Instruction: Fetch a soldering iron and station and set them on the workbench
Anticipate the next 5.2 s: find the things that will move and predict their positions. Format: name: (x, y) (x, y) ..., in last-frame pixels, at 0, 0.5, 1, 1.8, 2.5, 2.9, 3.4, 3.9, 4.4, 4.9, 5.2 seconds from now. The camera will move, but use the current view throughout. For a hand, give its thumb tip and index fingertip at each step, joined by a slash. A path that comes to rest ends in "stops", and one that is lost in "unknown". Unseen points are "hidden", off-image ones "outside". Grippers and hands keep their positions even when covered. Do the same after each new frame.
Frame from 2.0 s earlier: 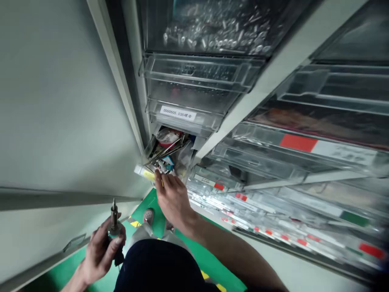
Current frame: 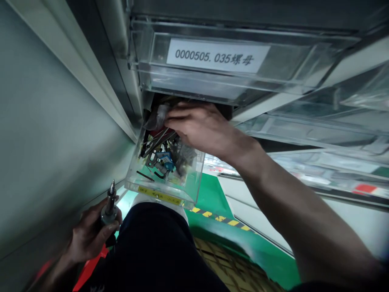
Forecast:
green-handled soldering iron: (109, 213) (109, 214) (111, 212) (119, 209) (124, 211) (124, 205) (120, 206) (119, 209) (124, 214) stops
small clear plastic bag: (159, 118) (164, 118) (164, 118) (164, 118) (158, 120) (155, 121) (156, 124) (162, 132) (161, 130) (155, 161) (161, 158)
long flat metal file: hidden (159, 173) (165, 168) (191, 166) (148, 162) (148, 162) (148, 162) (148, 162) hidden hidden hidden
left hand: (113, 221)/(116, 200) (112, 222)/(115, 198) (113, 218)/(115, 197) (119, 217)/(122, 196) (123, 221)/(127, 201) (127, 212)/(132, 192) (124, 216)/(133, 192) (123, 219)/(133, 192) (124, 221)/(134, 199) unknown
right hand: (173, 120)/(165, 129) (186, 163)/(176, 165) (184, 163)/(176, 161) (199, 165)/(192, 162) (157, 138)/(145, 125) (160, 141)/(152, 138) (160, 146)/(153, 144) (157, 159)/(153, 155) (163, 152)/(155, 139) (144, 184)/(148, 174) (138, 201)/(145, 178)

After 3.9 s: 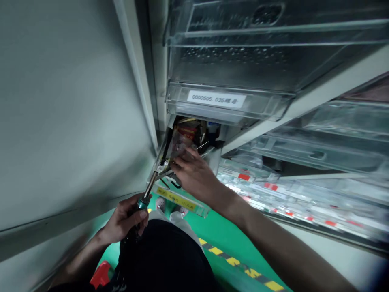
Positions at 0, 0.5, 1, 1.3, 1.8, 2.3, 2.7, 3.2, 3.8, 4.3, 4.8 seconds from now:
green-handled soldering iron: (142, 204) (145, 210) (144, 210) (144, 210) (143, 211) (146, 213) (148, 213) (149, 211) (146, 215) (146, 217) (146, 218)
small clear plastic bag: (181, 147) (180, 145) (174, 170) (178, 168) (179, 175) stops
right hand: (175, 169)/(171, 166) (181, 163)/(174, 152) (163, 187)/(167, 181) (158, 199)/(164, 184) (194, 161)/(188, 162) (192, 165)/(187, 166) (192, 164)/(189, 170) (192, 167)/(186, 170) (191, 156)/(187, 164) (190, 154)/(184, 156) (232, 147)/(227, 154)

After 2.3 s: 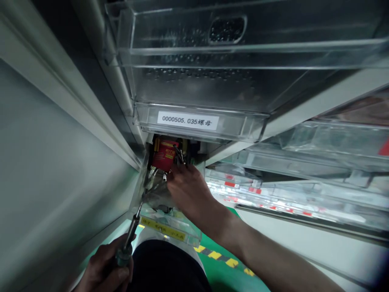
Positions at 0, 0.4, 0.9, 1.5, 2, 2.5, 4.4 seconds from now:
green-handled soldering iron: (123, 255) (126, 256) (127, 251) (122, 260) (123, 261) (124, 262) (123, 269)
left hand: (123, 259)/(135, 236) (126, 260)/(136, 235) (127, 256)/(138, 232) (121, 268)/(131, 235) (120, 266)/(130, 235) (125, 273)/(138, 242) (124, 280)/(133, 245)
right hand: (174, 181)/(169, 182) (174, 181)/(172, 187) (174, 184)/(168, 187) (172, 172)/(169, 180) (170, 169)/(165, 171) (209, 168)/(206, 174) (173, 160)/(166, 166)

